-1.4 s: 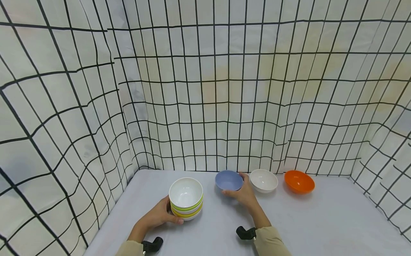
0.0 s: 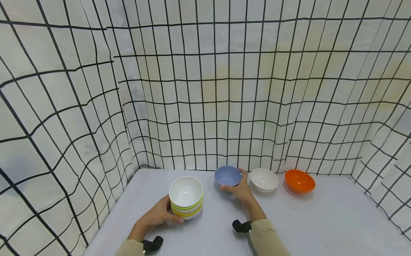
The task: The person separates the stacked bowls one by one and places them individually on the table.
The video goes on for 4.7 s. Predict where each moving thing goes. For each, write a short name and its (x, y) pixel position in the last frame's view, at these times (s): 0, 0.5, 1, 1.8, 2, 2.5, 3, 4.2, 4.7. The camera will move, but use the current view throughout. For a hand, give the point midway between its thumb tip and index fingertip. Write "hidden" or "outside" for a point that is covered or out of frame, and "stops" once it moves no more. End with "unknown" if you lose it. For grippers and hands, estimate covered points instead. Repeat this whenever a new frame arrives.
right hand: (223, 177) (223, 176) (223, 176) (223, 177) (223, 177) (224, 177) (226, 177) (203, 172) (187, 192)

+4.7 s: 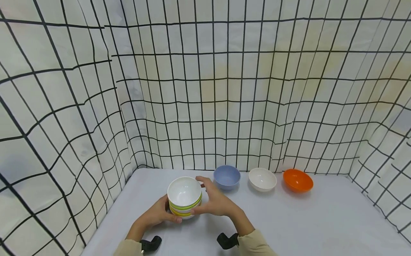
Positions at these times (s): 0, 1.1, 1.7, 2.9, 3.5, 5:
white bowl: (184, 192) (184, 192) (185, 191) (196, 183) (203, 180) (251, 195)
right hand: (186, 192) (179, 190) (179, 189) (190, 181) (197, 179) (244, 194)

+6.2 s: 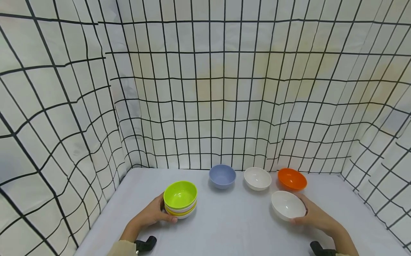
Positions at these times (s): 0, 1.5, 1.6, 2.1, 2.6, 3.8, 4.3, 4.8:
white bowl: (288, 206) (305, 207) stops
right hand: (281, 205) (299, 205) (300, 206) (300, 205) (300, 206) (296, 193) (270, 193) (243, 203)

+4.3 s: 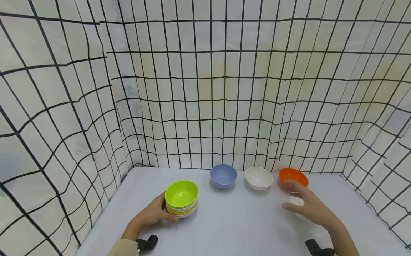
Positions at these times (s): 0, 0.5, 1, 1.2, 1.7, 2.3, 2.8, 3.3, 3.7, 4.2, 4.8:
right hand: (271, 193) (244, 202) (214, 207) (205, 202) (188, 195) (181, 194) (179, 193) stops

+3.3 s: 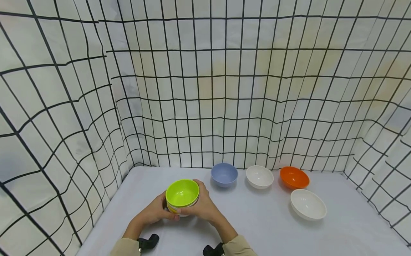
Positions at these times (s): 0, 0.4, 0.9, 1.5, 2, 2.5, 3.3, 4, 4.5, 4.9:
lime green bowl: (182, 193) (183, 193) (182, 193) (183, 193) (183, 192) (183, 192) (183, 192) (183, 190) (188, 184) (196, 179)
right hand: (178, 192) (178, 192) (177, 191) (177, 191) (177, 191) (177, 191) (177, 190) (178, 187) (183, 182) (191, 177)

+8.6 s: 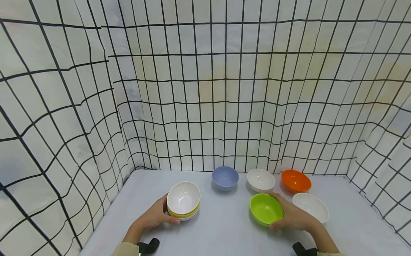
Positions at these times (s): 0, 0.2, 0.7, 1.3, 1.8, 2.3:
right hand: (259, 207) (259, 207) (259, 206) (260, 207) (262, 200) (250, 195)

